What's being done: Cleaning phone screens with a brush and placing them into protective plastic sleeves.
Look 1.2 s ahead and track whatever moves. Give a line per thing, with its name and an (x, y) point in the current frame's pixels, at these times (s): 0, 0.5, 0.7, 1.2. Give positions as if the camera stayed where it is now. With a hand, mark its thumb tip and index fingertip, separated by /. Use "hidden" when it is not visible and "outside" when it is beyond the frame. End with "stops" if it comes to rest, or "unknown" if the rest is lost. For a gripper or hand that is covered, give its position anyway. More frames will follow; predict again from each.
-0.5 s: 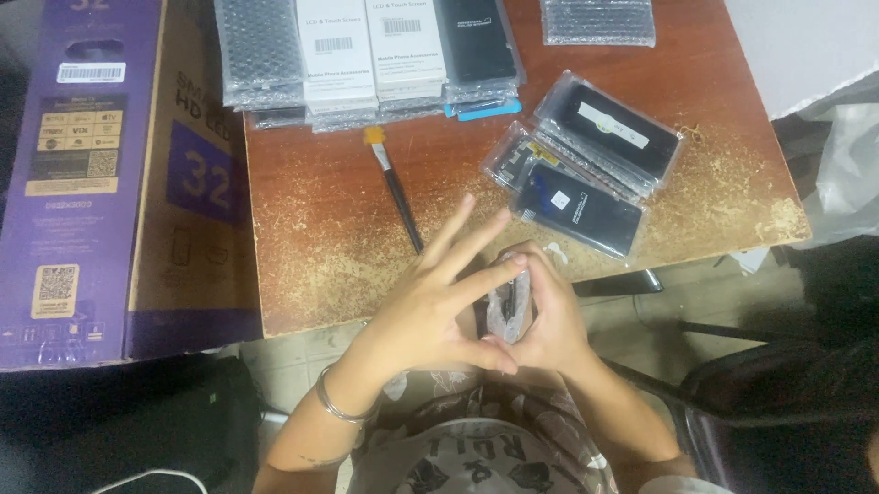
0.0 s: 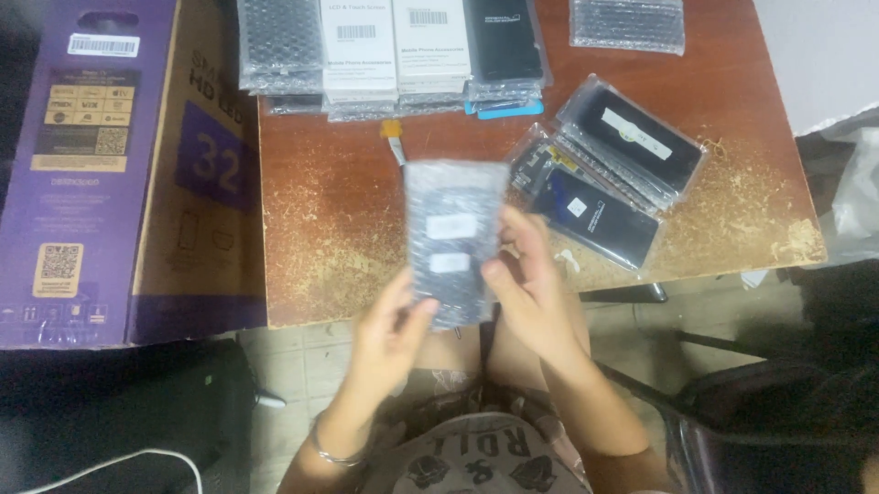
phone screen in bubble-wrap sleeve with two white labels: (455, 242) (312, 176) stops
black phone screen with blue tab and small white sticker: (595, 220) (595, 220) (592, 217) (503, 270)
left hand: (432, 308)/(414, 259) (296, 202)/(276, 192) (321, 208)/(286, 193) (442, 227)/(490, 217)
right hand: (490, 262)/(502, 207) (571, 249)/(615, 191) (573, 256)/(611, 187) (566, 286)/(520, 205)

